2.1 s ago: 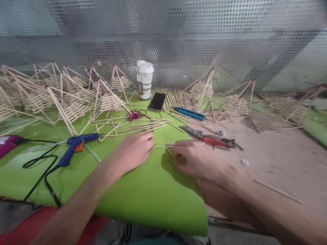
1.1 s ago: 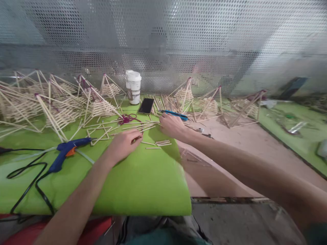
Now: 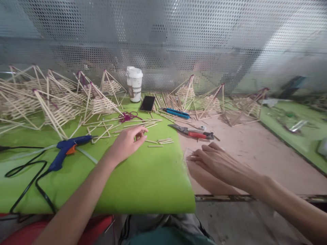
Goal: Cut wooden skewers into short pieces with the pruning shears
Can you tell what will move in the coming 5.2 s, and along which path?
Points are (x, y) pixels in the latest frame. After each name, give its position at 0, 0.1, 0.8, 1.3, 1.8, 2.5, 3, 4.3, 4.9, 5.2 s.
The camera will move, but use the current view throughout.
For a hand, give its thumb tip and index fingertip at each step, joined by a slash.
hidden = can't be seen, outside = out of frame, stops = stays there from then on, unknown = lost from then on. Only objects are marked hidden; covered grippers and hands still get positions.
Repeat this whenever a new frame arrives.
clear plastic triangle ruler: (191, 157) (188, 156) (184, 157) (157, 148) (162, 157) (158, 160) (159, 161) (156, 148) (155, 152) (156, 152)
short wooden skewer piece: (152, 142) (152, 142) (153, 144) (154, 146) (169, 143) (164, 155) (164, 154) (158, 141) (158, 145) (160, 147)
left hand: (146, 136)/(148, 135) (148, 136)/(149, 134) (156, 145)/(158, 148) (159, 144)/(162, 146) (160, 145)/(160, 154) (158, 148)/(157, 156) (158, 148)/(157, 156) (156, 140)/(157, 141) (156, 141)/(158, 144) (155, 138)/(155, 144)
right hand: (197, 160)/(198, 163) (195, 159)/(197, 160) (190, 158)/(195, 161) (165, 152)/(162, 150) (163, 139)/(165, 147) (159, 151)/(160, 156) (159, 149)/(161, 155) (159, 146)/(160, 152) (159, 148)/(159, 157) (160, 145)/(164, 156)

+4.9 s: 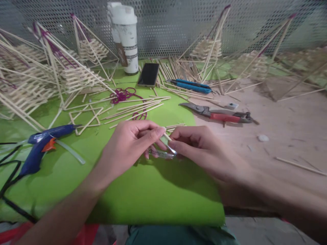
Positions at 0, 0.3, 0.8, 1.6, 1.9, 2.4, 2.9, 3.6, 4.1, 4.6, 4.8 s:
clear plastic triangle ruler: (163, 149) (164, 150) (161, 142) (159, 140) (159, 140) (159, 140) (160, 141) (159, 135) (159, 137) stops
short wooden skewer piece: (168, 137) (170, 141) (163, 131) (162, 130) (163, 130) (163, 131) (163, 131) (157, 124) (157, 126) stops
left hand: (164, 132)/(167, 136) (161, 127)/(162, 136) (149, 118)/(153, 124) (148, 116)/(150, 123) (148, 117)/(149, 123) (150, 116)/(150, 123) (149, 117)/(150, 124) (141, 112)/(145, 118) (141, 113)/(145, 118) (144, 114)/(146, 119) (144, 114)/(146, 120)
right hand: (169, 144)/(169, 156) (170, 138)/(178, 156) (178, 141)/(176, 159) (174, 146)/(175, 160) (175, 145)/(175, 160) (175, 145)/(176, 161) (177, 139)/(177, 158) (181, 127)/(175, 136) (183, 129)/(173, 135) (182, 136)/(173, 142) (180, 136)/(175, 144)

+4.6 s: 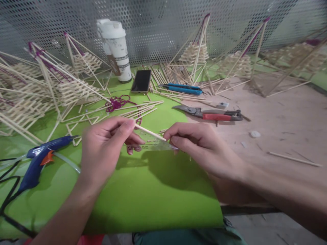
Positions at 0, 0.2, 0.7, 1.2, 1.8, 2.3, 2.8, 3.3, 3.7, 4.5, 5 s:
red-handled pruning shears: (208, 115) (208, 115) (208, 115) (208, 115) (208, 115) (208, 115) (208, 115) (208, 115) (206, 116) (204, 136) (202, 155)
short wooden skewer piece: (150, 133) (150, 133) (152, 133) (154, 133) (154, 132) (157, 133) (155, 130) (170, 133) (161, 144) (158, 137) (155, 139)
left hand: (134, 121)/(138, 126) (135, 121)/(138, 127) (136, 122)/(141, 129) (139, 123)/(144, 130) (137, 122)/(143, 127) (140, 123)/(144, 127) (138, 123)/(142, 127) (166, 141)/(171, 141) (161, 143)/(168, 155) (159, 136)/(163, 145) (160, 137)/(160, 148)
right hand: (174, 139)/(165, 145) (172, 140)/(167, 147) (170, 142)/(168, 149) (172, 139)/(171, 147) (173, 139)/(170, 146) (176, 137)/(176, 150) (175, 135)/(174, 143) (180, 133)/(181, 143) (214, 116)/(210, 118) unknown

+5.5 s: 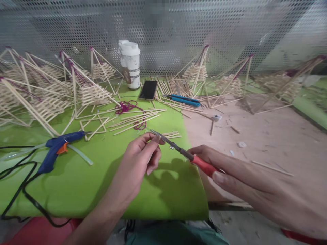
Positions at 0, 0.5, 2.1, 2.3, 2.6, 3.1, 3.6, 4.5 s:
red-handled pruning shears: (194, 159) (190, 159) (193, 140) (193, 140) (199, 132) (206, 121) (223, 128) (223, 128)
short wooden skewer piece: (158, 139) (157, 139) hidden hidden hidden (164, 112) (159, 122) (152, 134)
left hand: (161, 138)/(161, 147) (160, 138)/(160, 146) (166, 117)/(162, 130) (166, 118)/(161, 131) (167, 121)/(163, 133) (164, 114)/(168, 124) (156, 125)/(160, 127) (149, 128)/(152, 130)
right hand: (215, 184)/(198, 152) (206, 184)/(189, 160) (189, 157)/(189, 150) (191, 158)/(190, 153) (190, 147)/(192, 142) (206, 125)/(208, 121) (177, 135)/(172, 133) (174, 132)/(170, 136)

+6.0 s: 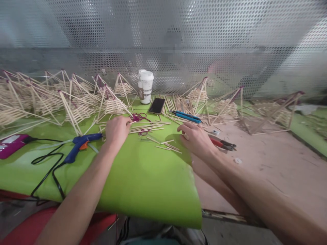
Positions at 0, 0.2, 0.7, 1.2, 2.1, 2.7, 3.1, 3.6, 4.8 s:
short wooden skewer piece: (153, 140) (153, 140) (153, 140) (153, 140) hidden hidden (154, 148) (153, 153) (158, 166)
short wooden skewer piece: hidden hidden hidden hidden hidden hidden hidden (170, 147) (173, 159)
short wooden skewer piece: hidden hidden (113, 148) (112, 155) hidden hidden (117, 147) stops
left hand: (131, 123)/(132, 123) (124, 123)/(127, 118) (113, 146)/(119, 138) (122, 141)/(125, 134) (137, 148)/(137, 148) (150, 142)/(151, 144) (148, 147)/(148, 153) (150, 154)/(142, 163) (153, 157)/(154, 161)
right hand: (182, 133)/(177, 132) (180, 135)/(176, 134) (181, 137)/(178, 137) (181, 138)/(178, 139) (172, 151)/(168, 145) (169, 150)/(167, 150) (173, 147)/(171, 150) (177, 147)/(182, 153) (177, 155)/(173, 156)

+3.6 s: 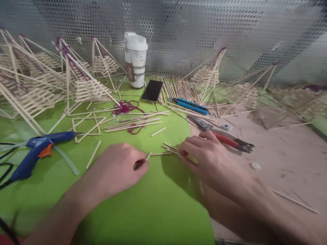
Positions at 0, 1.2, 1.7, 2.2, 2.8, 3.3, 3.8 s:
short wooden skewer piece: (148, 157) (154, 177) (153, 172) (156, 172) stops
short wooden skewer piece: (171, 150) (175, 168) (171, 176) (170, 171) stops
left hand: (143, 161)/(133, 174) (147, 167)/(148, 172) (151, 172)/(151, 158) (154, 173)/(156, 162) (154, 170)/(157, 157) (155, 169)/(157, 161) (154, 169)/(155, 164)
right hand: (181, 151)/(186, 160) (181, 163)/(174, 164) (175, 171)/(173, 176) (178, 164)/(172, 162) (175, 164)/(169, 158) (174, 164)/(171, 159) (175, 162)/(171, 160)

